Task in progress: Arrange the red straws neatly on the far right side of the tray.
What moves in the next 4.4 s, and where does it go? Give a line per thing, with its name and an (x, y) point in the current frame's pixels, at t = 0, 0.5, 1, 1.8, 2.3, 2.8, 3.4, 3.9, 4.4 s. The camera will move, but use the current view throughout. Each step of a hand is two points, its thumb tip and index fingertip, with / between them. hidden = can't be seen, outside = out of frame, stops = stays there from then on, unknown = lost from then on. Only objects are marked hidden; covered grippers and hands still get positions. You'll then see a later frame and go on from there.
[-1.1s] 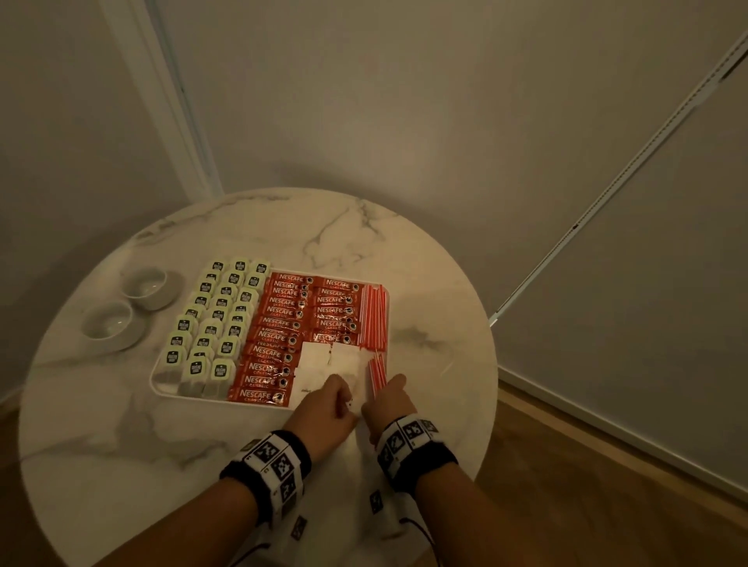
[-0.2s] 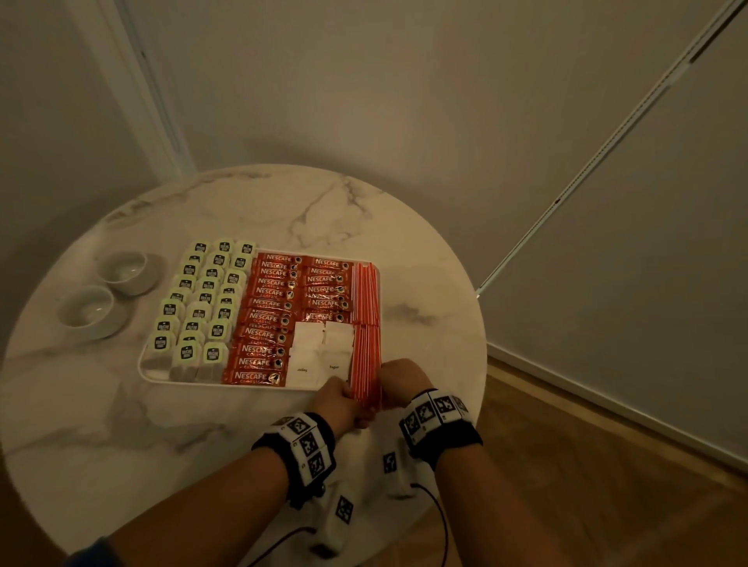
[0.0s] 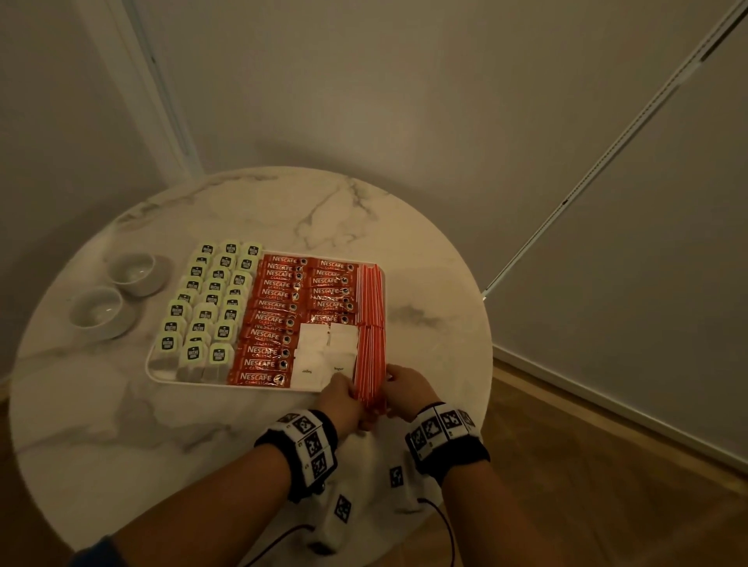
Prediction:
bunch of red straws: (370, 366) (371, 363) (371, 362) (371, 354) (371, 353) (370, 347) (374, 345) (362, 331) (362, 331)
left hand: (370, 410)/(360, 391) (365, 384)/(361, 382) (376, 394)/(363, 368) (369, 386)/(364, 379) (367, 383)/(363, 379) (366, 379)/(364, 377) (370, 366)/(376, 344) (382, 387)/(375, 347) (385, 392)/(378, 350)
right hand: (375, 384)/(371, 385) (368, 400)/(379, 357) (368, 407)/(377, 354) (357, 381)/(375, 349) (362, 377)/(371, 347) (358, 370)/(371, 355) (388, 340)/(388, 323) (365, 312)/(360, 283) (340, 308)/(363, 283)

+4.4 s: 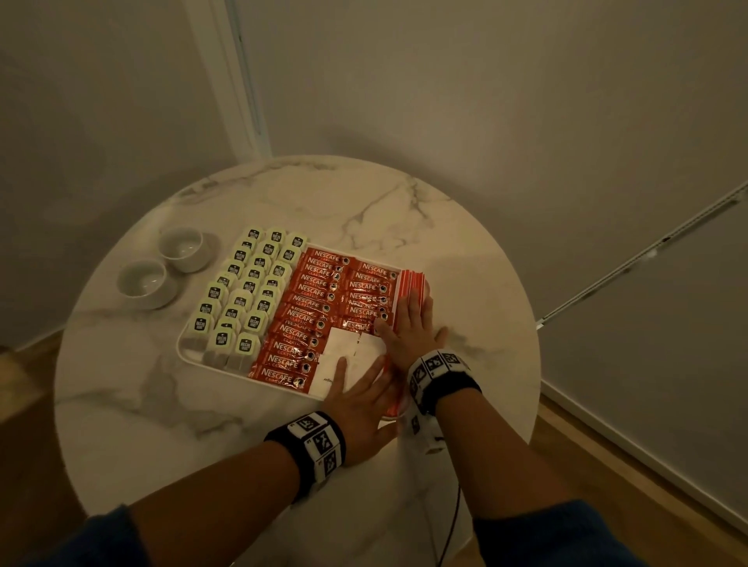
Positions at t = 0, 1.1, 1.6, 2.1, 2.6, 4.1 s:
white tray of sachets and tea bags: (306, 320) (309, 293) (327, 279) (313, 275) stops
small white cup: (145, 283) (145, 283) (145, 283) (145, 282) (152, 284) (219, 242)
small white cup: (185, 249) (185, 249) (185, 249) (185, 249) (182, 246) (212, 201)
left hand: (405, 423)/(406, 373) (225, 313)/(214, 269) (250, 301)/(232, 268) (133, 271)/(129, 255) (112, 284)/(114, 276) (208, 260)/(196, 219)
right hand: (374, 319)/(404, 295) (358, 373)/(428, 349) (369, 357)/(436, 333) (193, 256)/(214, 200) (173, 266)/(184, 219) (353, 310)/(384, 268)

